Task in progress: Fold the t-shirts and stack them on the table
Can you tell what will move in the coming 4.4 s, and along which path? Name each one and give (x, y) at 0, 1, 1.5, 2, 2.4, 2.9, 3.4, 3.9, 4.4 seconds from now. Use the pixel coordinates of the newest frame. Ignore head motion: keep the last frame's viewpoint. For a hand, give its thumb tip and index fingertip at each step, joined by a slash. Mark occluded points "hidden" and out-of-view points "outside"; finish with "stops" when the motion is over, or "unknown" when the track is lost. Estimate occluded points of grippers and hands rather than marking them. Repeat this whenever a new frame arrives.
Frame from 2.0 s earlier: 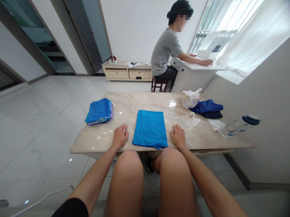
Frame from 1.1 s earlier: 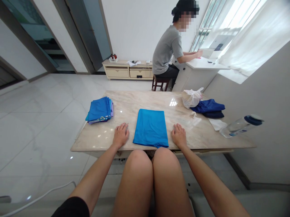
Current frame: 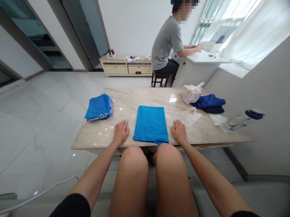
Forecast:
bright blue t-shirt: (151, 124) (151, 123) (152, 124) (151, 114) (146, 124) (143, 126) (142, 127) (137, 122) (131, 128)
left hand: (127, 127)/(128, 122) (144, 118)/(140, 120) (143, 115)/(138, 116) (127, 101)/(124, 105) (135, 116)/(134, 114) (131, 124)/(133, 122) (137, 133)/(132, 137) (134, 131)/(139, 138) (123, 128)/(121, 126)
right hand: (174, 126)/(174, 121) (161, 121)/(164, 122) (163, 116)/(168, 113) (173, 102)/(179, 96) (160, 115)/(160, 113) (157, 133)/(161, 132) (150, 134)/(155, 139) (139, 127)/(142, 132) (139, 123)/(141, 128)

